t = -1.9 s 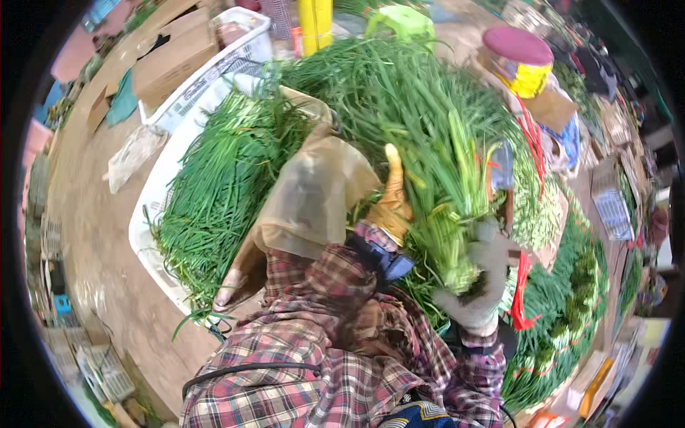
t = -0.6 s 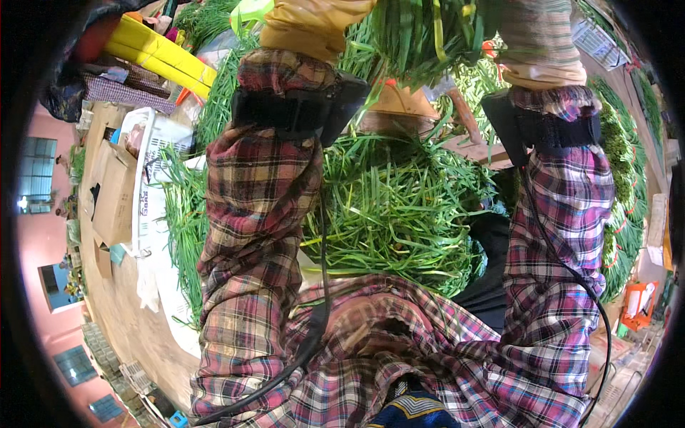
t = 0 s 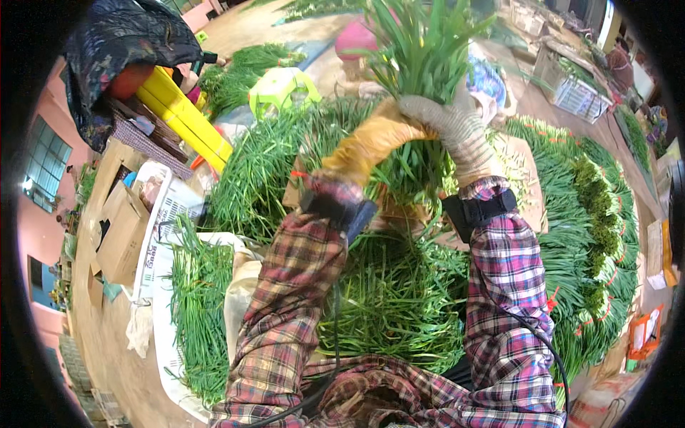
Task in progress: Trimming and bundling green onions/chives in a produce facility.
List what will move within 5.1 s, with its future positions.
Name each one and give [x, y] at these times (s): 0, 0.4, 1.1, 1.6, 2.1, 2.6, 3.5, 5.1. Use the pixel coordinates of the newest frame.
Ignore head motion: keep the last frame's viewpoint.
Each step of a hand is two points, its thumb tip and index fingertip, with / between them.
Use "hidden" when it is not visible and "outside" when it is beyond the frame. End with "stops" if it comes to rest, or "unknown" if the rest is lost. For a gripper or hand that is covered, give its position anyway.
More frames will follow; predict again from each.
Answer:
bunch of long green chives: [417, 94] [423, 141] [367, 274] [307, 233] [268, 256] [260, 232] [265, 264] [272, 174]
left hand: [435, 133]/[438, 110] [435, 197]/[447, 160] [373, 320]/[382, 269] [305, 207]/[316, 194] [190, 165]/[207, 163] [191, 160]/[208, 151] [143, 176]/[157, 166] [153, 76]/[164, 75]
right hand: [405, 101]/[409, 78] [409, 162]/[409, 117] [320, 306]/[328, 243] [367, 305]/[399, 227] [404, 325]/[397, 315] [362, 283]/[393, 213] [390, 264]/[394, 209] [383, 322]/[373, 311]

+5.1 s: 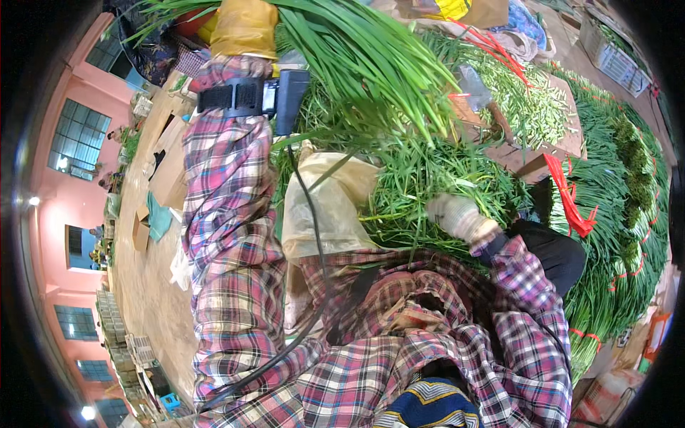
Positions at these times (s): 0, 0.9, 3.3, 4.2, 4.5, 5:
bunch of long green chives: [342, 48] [343, 74] [332, 77] [319, 95] [327, 86] [313, 99]
left hand: outside outside [221, 6]/[242, 2] [208, 20]/[221, 18] [236, 4]/[246, 3] [210, 21]/[220, 14]
right hand: [431, 213]/[422, 202] [432, 179]/[426, 175] [429, 145]/[427, 145] [451, 133]/[456, 92] [404, 86]/[403, 77] [446, 133]/[447, 114]

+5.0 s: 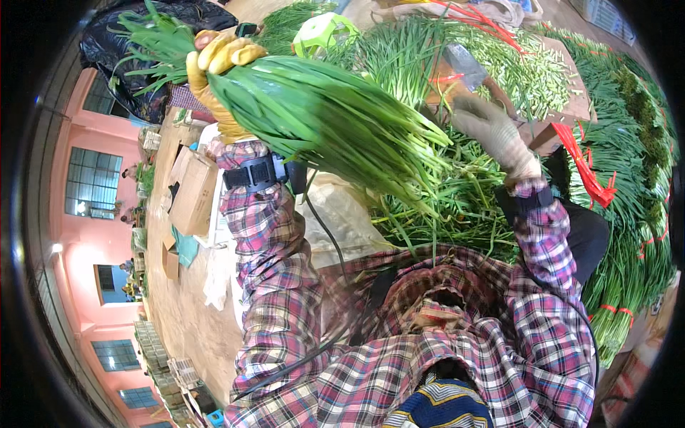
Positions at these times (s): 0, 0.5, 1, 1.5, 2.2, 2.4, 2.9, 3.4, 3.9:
bunch of long green chives: [305, 109] [333, 96] [381, 119] [369, 126] [338, 73] [331, 69] [335, 68] [345, 81] [322, 72]
left hand: [184, 55]/[192, 48] [218, 34]/[233, 26] [256, 35]/[265, 35] [274, 5]/[291, 8] [250, 12]/[268, 12] [260, 14]/[275, 19] [252, 9]/[266, 10] [274, 20]/[281, 21] [236, 23]/[246, 28]
right hand: [454, 120]/[454, 99] [460, 85]/[447, 81] [456, 98]/[449, 100] [445, 160]/[429, 154] [472, 177]/[472, 180] [464, 160]/[460, 135] [449, 135]/[450, 121] [420, 152]/[439, 155] [432, 130]/[434, 119]

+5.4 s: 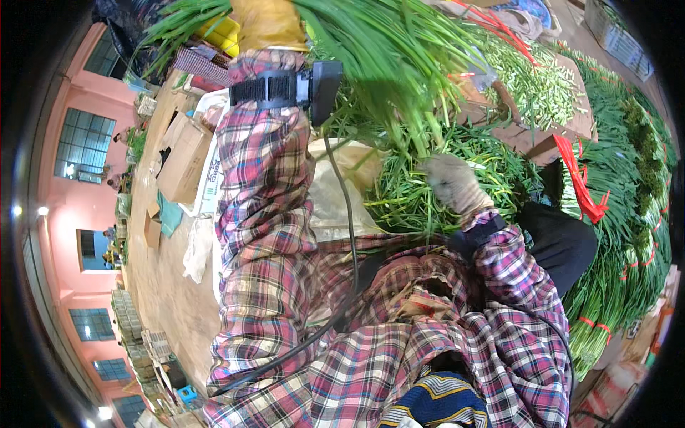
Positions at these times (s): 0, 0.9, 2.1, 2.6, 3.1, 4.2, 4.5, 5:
bunch of long green chives: [359, 43] [342, 22] [342, 45] [348, 61] [356, 67] [334, 52] [331, 63] [329, 52]
right hand: [429, 172]/[425, 165] [435, 207]/[438, 198] [429, 85]/[440, 74] [469, 96]/[452, 91] [441, 157]/[440, 152] [456, 107]/[453, 93] [405, 105]/[415, 96] [462, 157]/[459, 147]

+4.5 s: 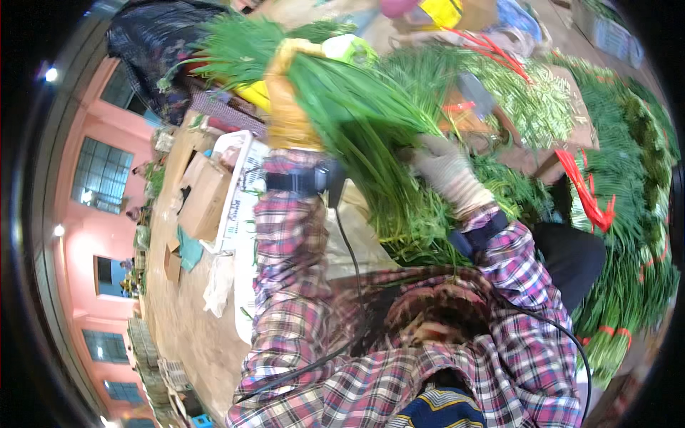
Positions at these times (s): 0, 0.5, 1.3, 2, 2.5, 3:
bunch of long green chives: [342, 112] [340, 101] [373, 104] [387, 105] [400, 125] [392, 88]
left hand: [295, 43]/[307, 45] [262, 37]/[274, 37] [308, 24]/[316, 35] [318, 6]/[327, 14] [367, 6]/[382, 15] outside
right hand: [413, 145]/[422, 134] [471, 188]/[468, 178] [411, 185]/[414, 151] [429, 191]/[420, 171] [483, 154]/[461, 138] [489, 135]/[445, 131]

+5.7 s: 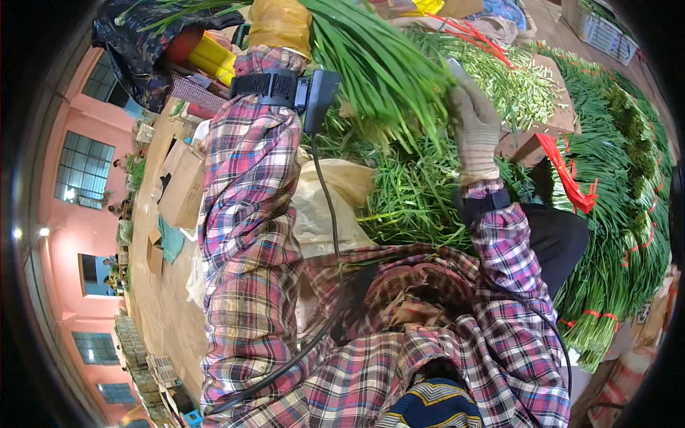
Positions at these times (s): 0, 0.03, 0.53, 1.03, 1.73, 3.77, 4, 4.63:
bunch of long green chives: [359, 48] [363, 45] [348, 52] [373, 45] [346, 55] [388, 55] [372, 55] [367, 57]
right hand: [454, 85]/[451, 75] [460, 90]/[455, 80] [435, 117]/[444, 111] [446, 173]/[449, 166] [454, 182]/[452, 172] [388, 143]/[387, 124] [406, 122]/[402, 107] [413, 106]/[414, 105]

